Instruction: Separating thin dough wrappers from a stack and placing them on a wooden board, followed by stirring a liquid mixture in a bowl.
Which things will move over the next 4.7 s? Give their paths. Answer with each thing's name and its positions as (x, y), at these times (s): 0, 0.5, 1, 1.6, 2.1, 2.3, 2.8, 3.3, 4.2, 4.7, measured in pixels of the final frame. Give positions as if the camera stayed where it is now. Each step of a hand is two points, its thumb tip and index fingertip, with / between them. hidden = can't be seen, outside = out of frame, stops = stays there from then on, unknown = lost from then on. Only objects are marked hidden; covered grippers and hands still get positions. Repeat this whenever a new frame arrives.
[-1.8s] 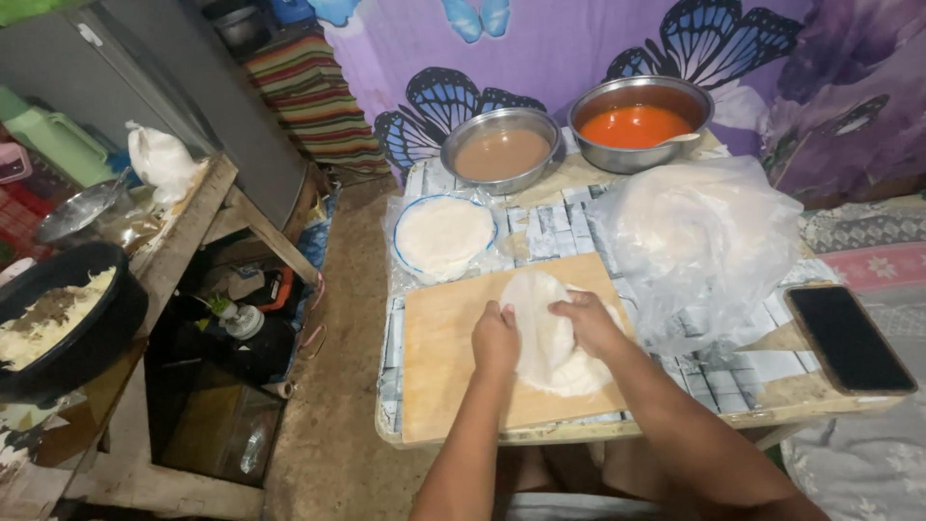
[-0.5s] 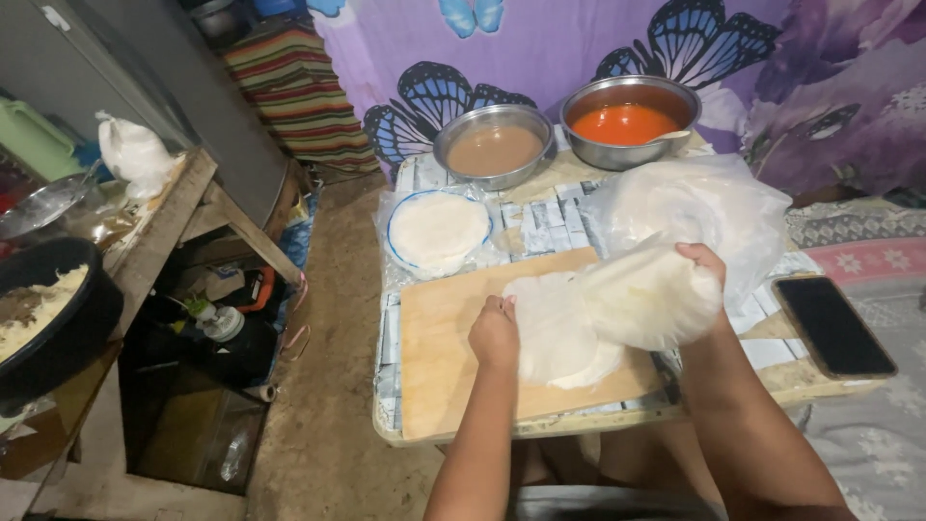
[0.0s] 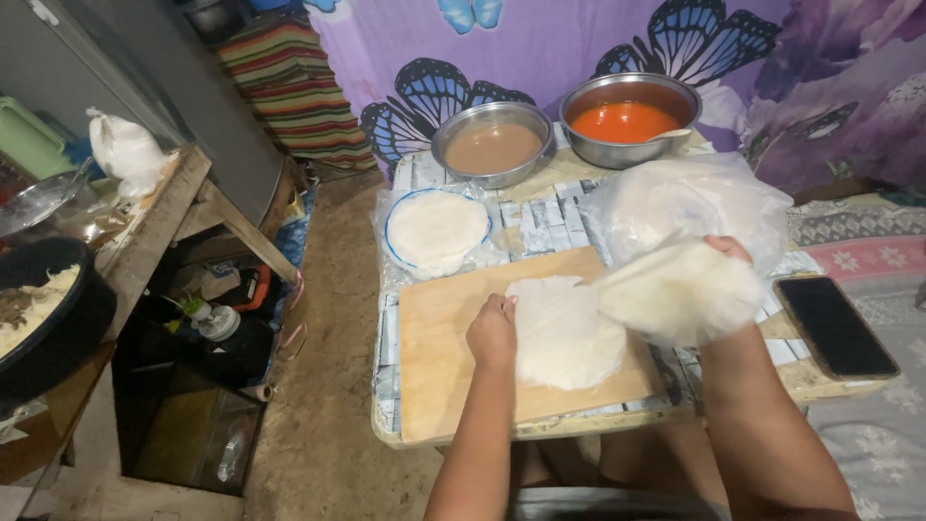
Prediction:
stack of thin white dough wrappers: (680, 292) (577, 339) (560, 332) (558, 324) (559, 323) (561, 324) (564, 326) (569, 325) (569, 328) (578, 325)
thin round white dough wrapper: (564, 330) (521, 321) (464, 209) (449, 218) (443, 226) stops
left hand: (513, 300)/(505, 309) (470, 288)/(473, 294) (437, 176)/(434, 176) (438, 227)/(418, 213) (541, 325)/(532, 297) (537, 325)/(525, 291) (529, 326)/(523, 295) (523, 324)/(522, 293) (529, 308)/(524, 309) (516, 302)/(515, 314)
right hand: (674, 229)/(659, 222) (563, 279)/(573, 273) (542, 299)/(552, 310) (546, 299)/(550, 307) (540, 292)/(538, 301) (542, 302)/(535, 298) (540, 306)/(536, 306) (539, 313)/(544, 316) (547, 317)/(550, 320) (537, 297)/(539, 303)

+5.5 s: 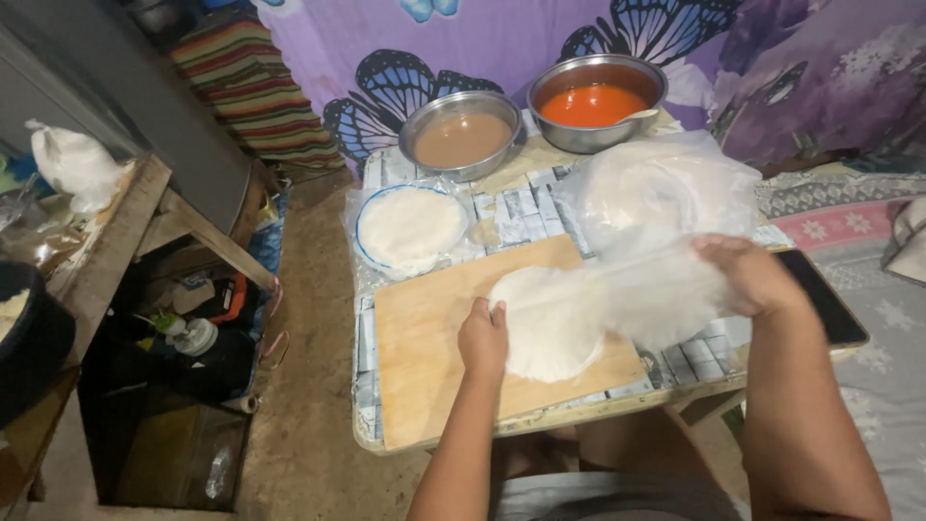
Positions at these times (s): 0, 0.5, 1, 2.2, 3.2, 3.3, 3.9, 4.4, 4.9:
stack of thin white dough wrappers: (548, 327) (549, 326) (537, 340) (533, 322) (532, 331) stops
thin round white dough wrapper: (637, 297) (664, 266) (377, 199) (401, 232) stops
left hand: (499, 304)/(492, 316) (501, 304)/(495, 314) (508, 310)/(502, 319) (485, 312)/(488, 301) (486, 328)/(478, 304) (481, 331)/(476, 306) (496, 318)/(498, 319) (492, 313)/(485, 316) (491, 308)/(489, 319)
right hand: (697, 244)/(691, 244) (656, 213)/(664, 209) (405, 161)/(400, 158) (503, 306)/(497, 308) (513, 315)/(510, 318) (517, 314)/(514, 316) (502, 304)/(501, 311) (510, 304)/(505, 309) (527, 297)/(523, 302)

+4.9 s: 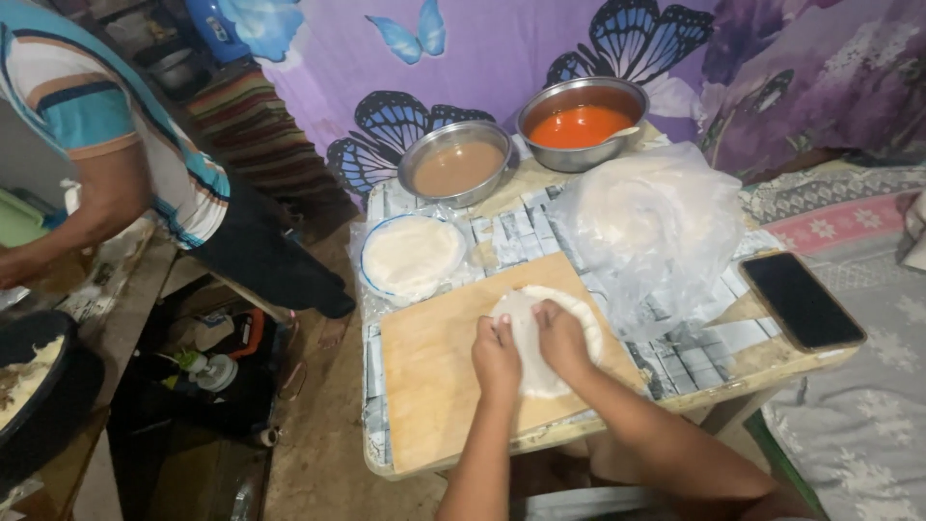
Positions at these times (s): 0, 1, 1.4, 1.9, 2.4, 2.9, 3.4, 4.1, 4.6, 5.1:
stack of thin white dough wrappers: (547, 342) (539, 328) (543, 337) (543, 337) (543, 337) (543, 337) (539, 329) (544, 327) (535, 330) (519, 328)
thin round white dough wrapper: (530, 342) (670, 254) (545, 322) (523, 331) (474, 276) (414, 247) stops
left hand: (503, 319)/(503, 331) (475, 313)/(476, 328) (482, 319)/(487, 324) (472, 324)/(482, 327) (480, 252)/(460, 257) (394, 252)/(373, 254) (468, 310)/(465, 318) (477, 327)/(479, 324) (501, 342)/(465, 302) (499, 329)/(495, 315)
right hand: (538, 306)/(536, 312) (751, 215)/(744, 205) (567, 263)/(551, 263) (527, 285)/(523, 289) (545, 269)/(544, 276) (535, 277)/(534, 277) (538, 286)/(533, 278) (510, 351)/(515, 348) (550, 296)/(543, 295) (557, 270)/(551, 265)

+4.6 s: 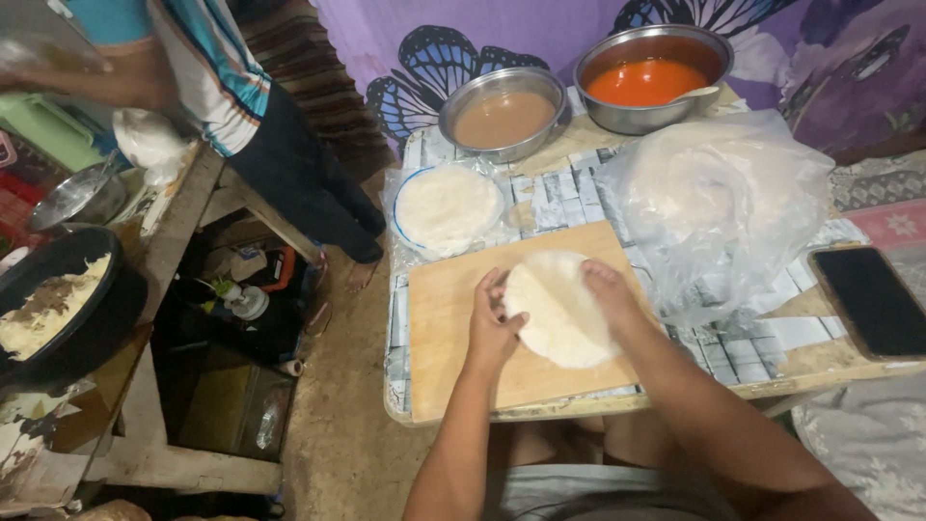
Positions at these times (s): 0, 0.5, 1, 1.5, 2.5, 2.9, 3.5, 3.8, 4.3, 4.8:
stack of thin white dough wrappers: (564, 310) (547, 307) (553, 302) (551, 305) (550, 309) (555, 294) (615, 257) (551, 307) (559, 310) (559, 310)
thin round white dough wrapper: hidden hidden hidden hidden (524, 308) (515, 292) (488, 309) (462, 307) (536, 294) (544, 300)
left hand: (527, 317)/(494, 272) (526, 304)/(524, 289) (521, 302)/(518, 301) (526, 310)/(521, 296) (523, 299)/(515, 294) (502, 287)/(489, 286) (444, 301)/(431, 302) (432, 290)/(432, 289) (493, 282)/(494, 279) (487, 295)/(494, 285)
right hand: (584, 276)/(576, 274) (596, 249)/(590, 243) (533, 302)/(528, 299) (541, 303)/(534, 302) (545, 300)/(540, 299) (576, 265)/(564, 261) (674, 214)/(639, 218) (564, 267)/(560, 261) (578, 279)/(587, 248) (527, 310)/(524, 308)

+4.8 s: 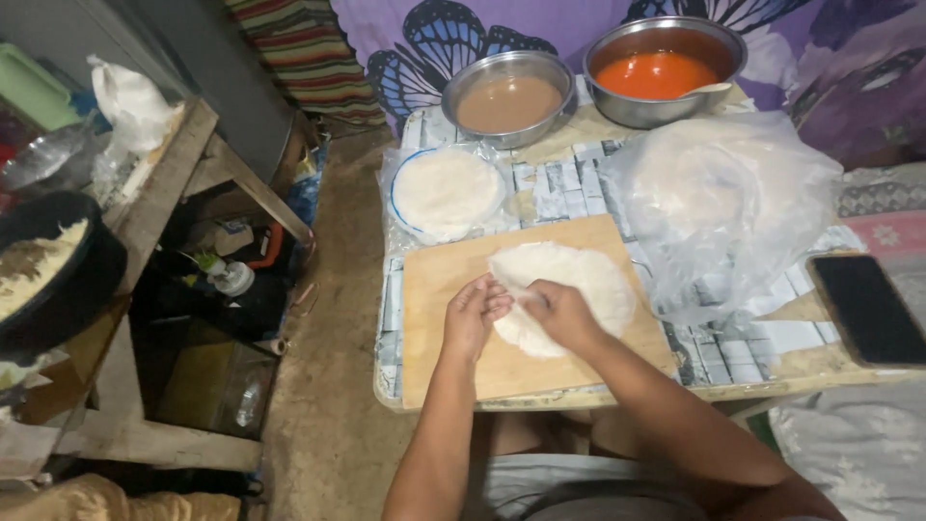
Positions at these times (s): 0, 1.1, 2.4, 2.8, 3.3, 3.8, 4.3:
thin round white dough wrapper: (543, 292) (531, 275) (538, 294) (543, 296) (539, 299) (545, 299) (557, 296)
left hand: (484, 284)/(492, 274) (536, 302)/(528, 277) (502, 281)/(501, 285) (538, 281)/(526, 264) (508, 275)/(508, 274) (523, 274)/(520, 278) (505, 267)/(501, 280)
right hand: (526, 301)/(522, 300) (532, 296)/(532, 285) (550, 286)/(547, 262) (545, 300)/(537, 275) (556, 280)/(550, 287) (536, 285)/(541, 289) (590, 253)/(596, 254)

